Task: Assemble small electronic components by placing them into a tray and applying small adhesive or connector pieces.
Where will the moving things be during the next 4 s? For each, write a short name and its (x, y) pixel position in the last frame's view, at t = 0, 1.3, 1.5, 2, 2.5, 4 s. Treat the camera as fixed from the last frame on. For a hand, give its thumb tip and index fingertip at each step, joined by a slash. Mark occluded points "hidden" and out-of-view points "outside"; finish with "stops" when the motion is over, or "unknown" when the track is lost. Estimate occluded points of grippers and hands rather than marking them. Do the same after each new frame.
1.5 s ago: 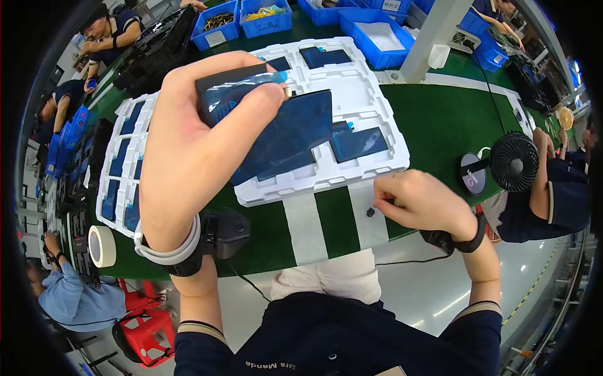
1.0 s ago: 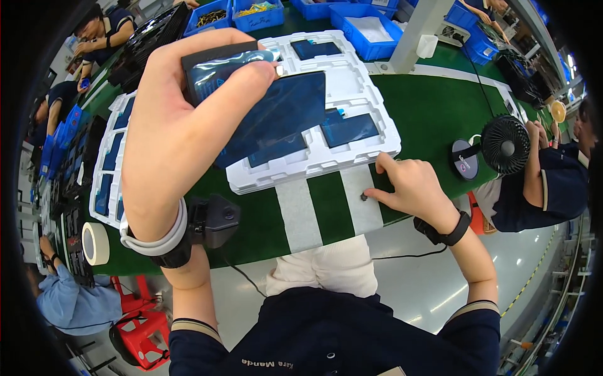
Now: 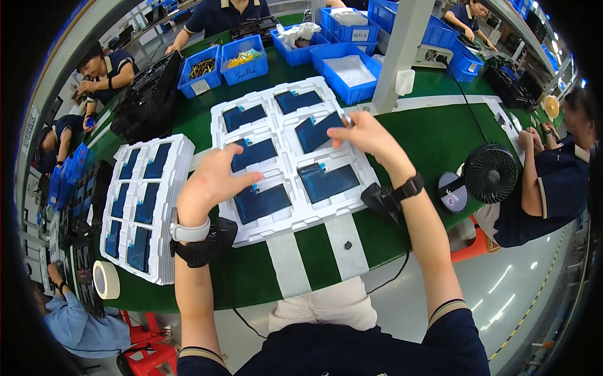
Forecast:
small knife with cream handle: (347, 120) (343, 134) hidden hidden hidden (370, 123)
left hand: (258, 177)/(239, 149) (255, 220)/(244, 167) stops
right hand: (329, 133)/(337, 137) (329, 151)/(326, 134) (320, 162)/(315, 133) (340, 129)/(337, 113) (372, 109)/(367, 109) (360, 128)/(354, 125)

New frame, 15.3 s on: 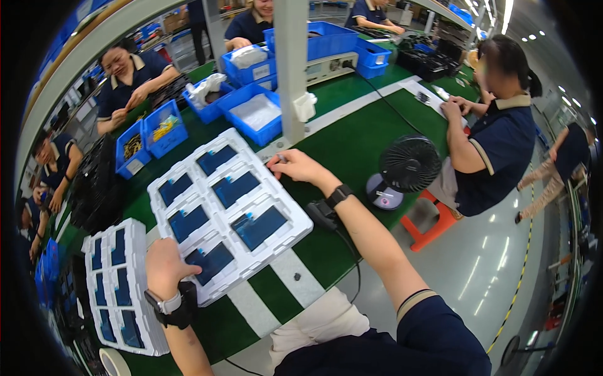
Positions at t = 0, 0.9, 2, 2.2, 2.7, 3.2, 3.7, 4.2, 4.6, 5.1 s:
left hand: (197, 273)/(174, 257) (201, 283)/(189, 252) (211, 283)/(193, 250) (214, 284)/(193, 251) stops

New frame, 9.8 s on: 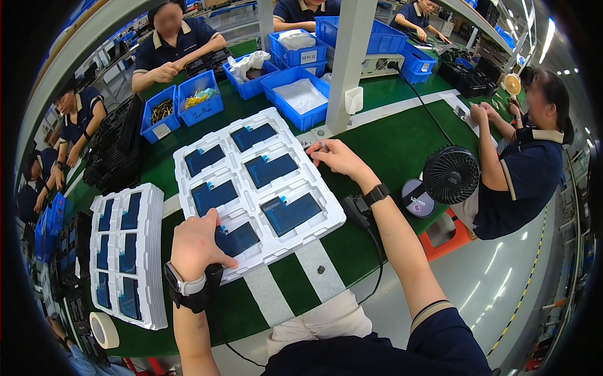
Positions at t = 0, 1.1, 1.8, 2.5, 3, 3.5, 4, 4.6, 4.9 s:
small knife with cream handle: (323, 148) (324, 147) (325, 140) (332, 150) (337, 157) stops
left hand: (232, 266)/(213, 228) (232, 267)/(214, 227) (233, 265)/(215, 226) (232, 263)/(213, 223) (226, 267)/(208, 223) (241, 360)/(216, 300) (230, 262)/(213, 223) stops
right hand: (312, 155)/(310, 155) (312, 154)/(310, 155) (322, 148)/(323, 142) (305, 222)/(299, 216) outside (375, 374)/(385, 375) (310, 261)/(312, 254) (332, 209)/(319, 193) (331, 203)/(308, 186)

